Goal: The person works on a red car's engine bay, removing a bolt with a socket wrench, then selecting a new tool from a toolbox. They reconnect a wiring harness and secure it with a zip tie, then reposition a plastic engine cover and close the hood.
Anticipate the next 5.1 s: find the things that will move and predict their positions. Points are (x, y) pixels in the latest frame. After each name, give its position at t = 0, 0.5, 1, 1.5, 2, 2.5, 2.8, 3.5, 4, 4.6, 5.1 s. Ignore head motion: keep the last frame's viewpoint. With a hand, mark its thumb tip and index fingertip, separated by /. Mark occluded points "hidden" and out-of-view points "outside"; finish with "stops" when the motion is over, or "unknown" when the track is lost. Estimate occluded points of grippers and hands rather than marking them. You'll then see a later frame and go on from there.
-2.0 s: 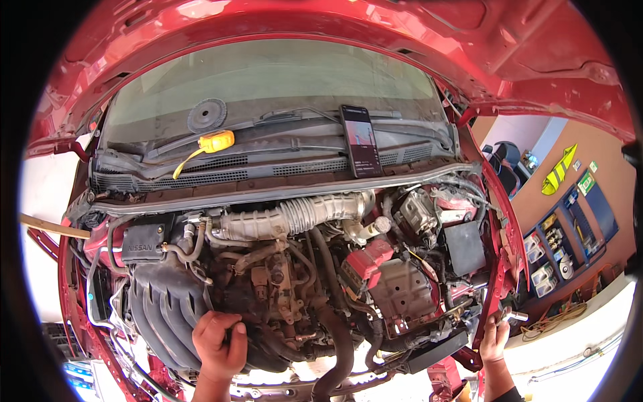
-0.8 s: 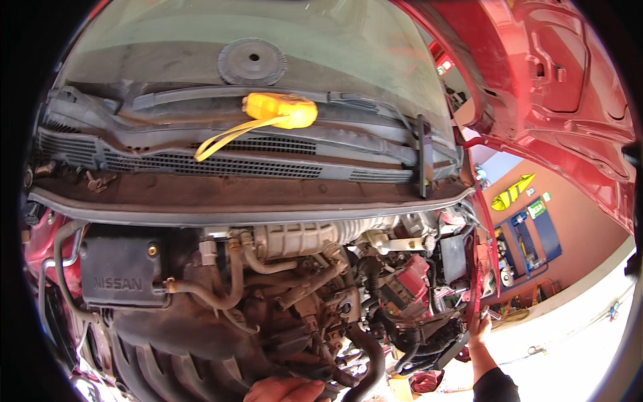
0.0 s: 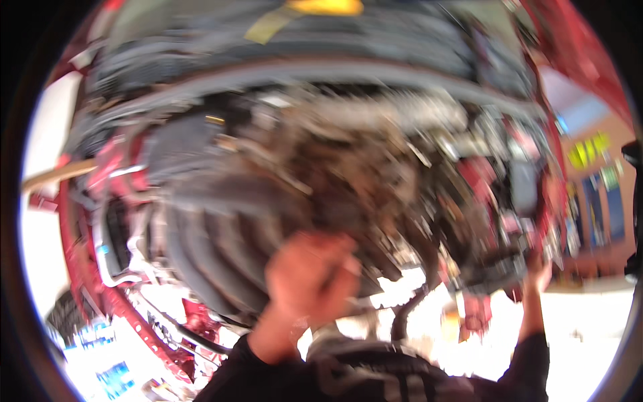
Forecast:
ratchet wrench with deep socket: (546, 253) (547, 241) (539, 226) (535, 220) (520, 301) (453, 358) (452, 362) (436, 382) (412, 381) outside outside
left hand: (344, 258)/(348, 244) (333, 226)/(332, 218) (317, 204)/(313, 197) (331, 243)/(329, 224) (428, 352)/(429, 345) (455, 356)/(451, 352) (457, 357)/(450, 357) (422, 224)/(422, 225) (398, 230)/(393, 230) (386, 274)/(394, 258) (406, 349)/(406, 344)
right hand: (536, 252)/(539, 249) (540, 242)/(537, 242) (534, 233)/(531, 233) (532, 228)/(529, 227) (512, 306)/(512, 305) (453, 363)/(457, 360) (451, 369)/(454, 365) (435, 386)/(436, 387) (407, 388)/(403, 390) outside outside

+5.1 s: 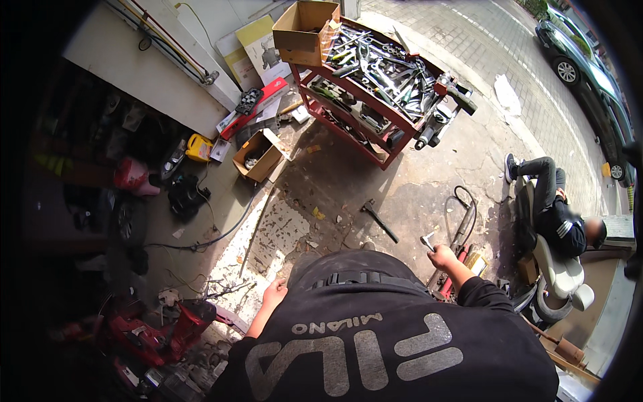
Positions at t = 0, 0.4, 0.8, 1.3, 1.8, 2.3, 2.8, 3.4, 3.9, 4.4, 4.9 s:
ratchet wrench with deep socket: (430, 246) (423, 250) (382, 192) (341, 91) (296, 52) (281, 65) (271, 69) stops
orange cardboard box of parts: (306, 35) (306, 35) (306, 35) (306, 35) (308, 33) (298, 44) stops
red caulking gun with white tube: (403, 41) (403, 41) (403, 41) (403, 41) (403, 41) (403, 41) (406, 43) (436, 20) (416, 24) (398, 45) (402, 49)
left hand: (286, 288)/(284, 282) (265, 256)/(265, 251) (262, 150)/(261, 146) (344, 76)/(345, 85) (299, 40)/(299, 37) (286, 59)/(286, 52) (274, 63)/(278, 55) (276, 62)/(280, 55) (279, 60)/(281, 52) stops
right hand: (427, 252)/(434, 255) (420, 257)/(426, 260) (377, 199)/(383, 207) (342, 101)/(348, 97) (369, 103)/(374, 108) (370, 104)/(377, 105) (407, 71)/(424, 61) (432, 37)/(441, 39) (422, 41)/(430, 39) (407, 57)/(413, 53) (410, 104)/(425, 102)

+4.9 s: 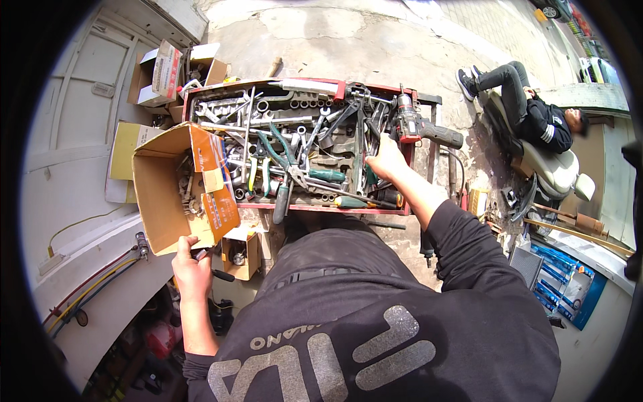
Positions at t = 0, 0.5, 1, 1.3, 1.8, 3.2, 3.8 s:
black-handled chrome ratchet: (374, 136) (373, 145) (402, 155) (413, 153) (392, 153) (365, 119) (365, 119)
right hand: (370, 158)/(383, 135) (370, 156)/(379, 151) (401, 149)/(405, 148) (408, 146)/(414, 148) (386, 153)/(387, 149) (401, 162)/(410, 157) (386, 173)/(389, 166)

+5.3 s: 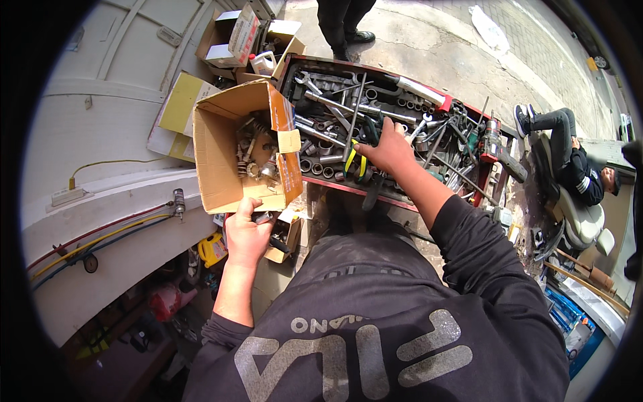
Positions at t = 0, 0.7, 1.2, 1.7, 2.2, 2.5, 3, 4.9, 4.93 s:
ratchet wrench with deep socket: (271, 237) (271, 240) (269, 241) (266, 241) (270, 240) (272, 240) (275, 241) (240, 240) (243, 237)
orange cardboard box of parts: (246, 147) (248, 148) (248, 150) (247, 151) (249, 148) (248, 148) (248, 147) (206, 148) (213, 143)
green-handled pliers: (373, 133) (349, 134) (325, 138) (312, 142) (352, 134) (384, 118) (405, 134) hidden hidden
yellow-handled pliers: (357, 159) (344, 144) (327, 151) (311, 159) (352, 157) (384, 130) (409, 157) hidden hidden
left hand: (273, 214)/(260, 204) (274, 215)/(262, 204) (269, 216)/(255, 207) (267, 216)/(252, 207) (271, 215)/(256, 207) (273, 213)/(258, 206) (275, 214)/(259, 206) (220, 225)/(209, 216) (227, 220)/(217, 210)
right hand: (360, 148)/(390, 120) (346, 150)/(363, 127) (326, 154)/(344, 129) (320, 164)/(332, 133) (358, 148)/(365, 133) (398, 126)/(397, 113) (405, 150)/(407, 132) (352, 127)/(349, 122) (354, 129)/(350, 122)

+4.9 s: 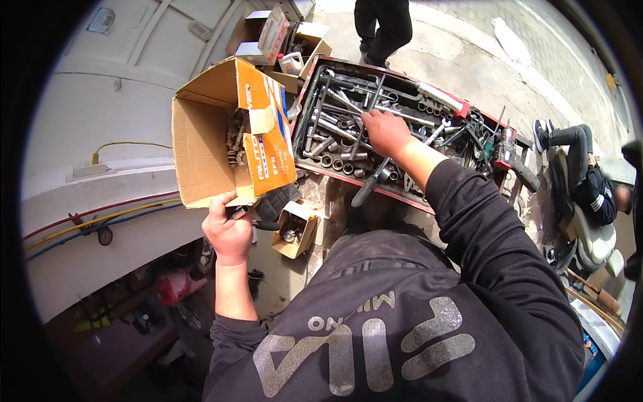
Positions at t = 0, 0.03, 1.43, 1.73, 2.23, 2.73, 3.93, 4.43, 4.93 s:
ratchet wrench with deep socket: (258, 223) (262, 220) (304, 230) (303, 231) (298, 231) (297, 231) (299, 231) stops
orange cardboard box of parts: (234, 134) (241, 130) (303, 129) stops
red caulking gun with white tube: (444, 98) (444, 98) (437, 92) (390, 77) (378, 71) stops
black-handled chrome ratchet: hidden hidden (466, 134) (429, 121) (416, 118) (424, 123) stops
red and black cordless drill: (510, 159) (510, 159) (510, 159) (510, 159) (510, 159) (504, 155) (513, 142) (508, 144) (514, 148)
left hand: (241, 207)/(231, 197) (247, 203)/(239, 192) (307, 205)/(295, 173) (309, 203)/(295, 175) (303, 203)/(293, 175) (303, 201)/(292, 176) (302, 198)/(287, 176) (303, 201)/(289, 177) (305, 204)/(286, 165)
right hand: (373, 127)/(371, 123) (375, 129)/(371, 123) (457, 141)/(468, 146) (423, 128)/(431, 131) (412, 137)/(424, 123) (512, 176)/(519, 162) (512, 165)/(523, 152) (512, 168)/(523, 153) (475, 180)/(482, 174)

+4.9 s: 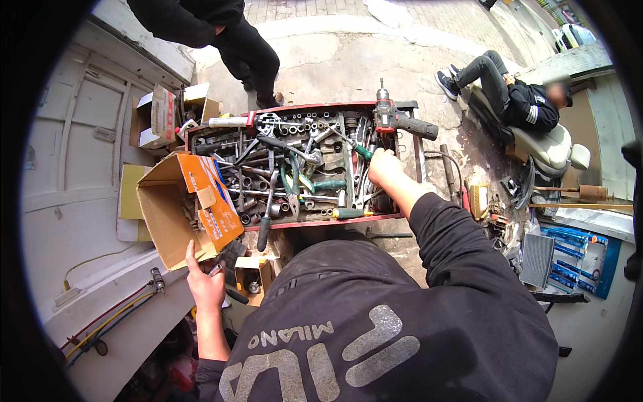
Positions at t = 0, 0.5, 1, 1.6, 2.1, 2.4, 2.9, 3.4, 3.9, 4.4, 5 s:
ratchet wrench with deep socket: (229, 290) (215, 291) (178, 293) (181, 277) (280, 275) (358, 281) hidden hidden hidden outside outside
small silver wrench: hidden hidden hidden hidden (353, 257) (368, 308) (366, 354) (362, 377) (358, 395) outside outside
left hand: (221, 266)/(192, 241) (207, 265)/(175, 239) (176, 266)/(155, 236) (188, 255)/(175, 227) (302, 273)/(318, 247) (370, 290)/(383, 268) (393, 277)/(393, 270) (446, 311)/(450, 304) (442, 359)/(440, 357) outside outside
right hand: (375, 167)/(382, 157) (370, 166)/(375, 161) (378, 161)/(382, 156) (375, 162)/(387, 158) (347, 265)/(346, 267) (365, 313)/(358, 312) (364, 356)/(357, 352) (383, 342)/(375, 336) (393, 351)/(390, 347) outside outside

